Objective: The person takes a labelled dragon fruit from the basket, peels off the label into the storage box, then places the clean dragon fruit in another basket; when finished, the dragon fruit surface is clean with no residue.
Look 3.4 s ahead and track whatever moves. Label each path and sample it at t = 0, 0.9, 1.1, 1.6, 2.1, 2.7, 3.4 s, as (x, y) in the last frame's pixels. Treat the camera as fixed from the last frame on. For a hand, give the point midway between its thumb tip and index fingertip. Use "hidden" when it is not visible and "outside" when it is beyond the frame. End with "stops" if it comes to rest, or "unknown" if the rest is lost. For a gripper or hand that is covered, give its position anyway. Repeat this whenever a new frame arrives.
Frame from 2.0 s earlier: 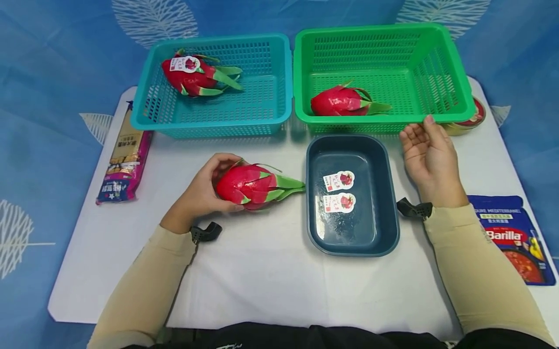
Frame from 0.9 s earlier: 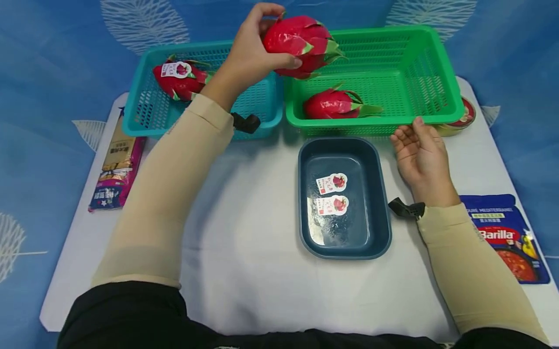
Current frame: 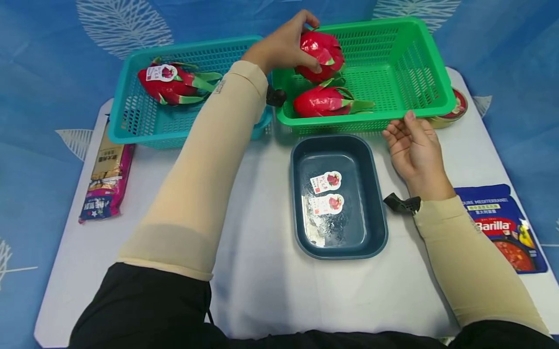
red dragon fruit: (321, 56) (323, 62) (317, 67) (318, 69) (321, 70) stops
left hand: (320, 45) (320, 50) (312, 58) (310, 61) (315, 64) (317, 65) (312, 49)

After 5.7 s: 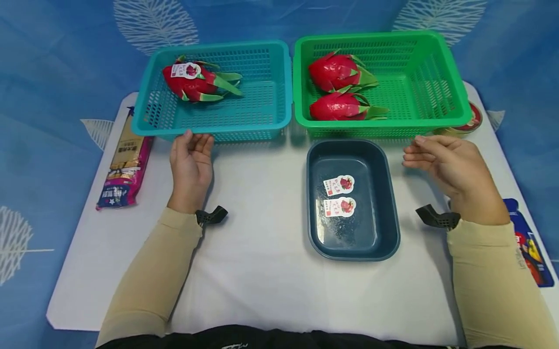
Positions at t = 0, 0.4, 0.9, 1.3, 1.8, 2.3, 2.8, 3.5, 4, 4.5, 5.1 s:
red dragon fruit: (195, 81) (195, 81) (195, 81) (195, 81) (189, 83) (196, 80) (196, 72) (226, 162) (238, 176) (237, 185) (237, 179)
white and red fruit label: (186, 71) (186, 71) (186, 71) (186, 71) (178, 73) (179, 68) (176, 57) (210, 150) (224, 168) (228, 182) (233, 172)
left hand: (191, 130) (191, 131) (192, 131) (190, 132) (190, 132) (191, 133) (191, 133) (191, 132) (190, 132) (191, 131) (213, 139)
right hand: (417, 138) (328, 108) (216, 71) (218, 77) (212, 78) (211, 69) (222, 57) (262, 142) (270, 161) (271, 177) (272, 175)

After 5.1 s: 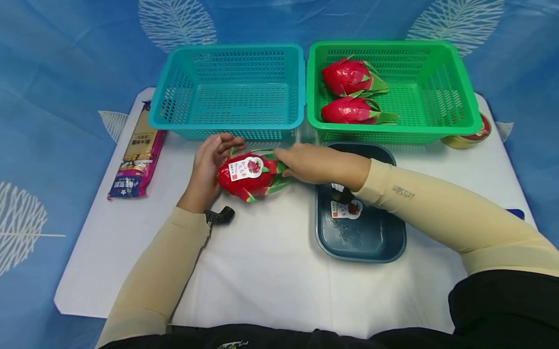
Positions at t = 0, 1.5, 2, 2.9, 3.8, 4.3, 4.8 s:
white and red fruit label: (246, 169) (246, 169) (315, 145) (352, 225) stops
left hand: (228, 137) (246, 171) stops
right hand: (282, 174) (258, 163) (333, 138) (363, 219) (375, 193) (420, 139) (445, 128)

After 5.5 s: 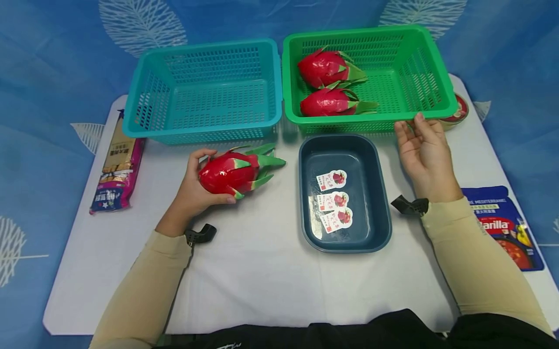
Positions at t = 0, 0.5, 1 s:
red dragon fruit: (232, 174) (230, 167) (321, 95)
left hand: (225, 171) (223, 164) (321, 93)

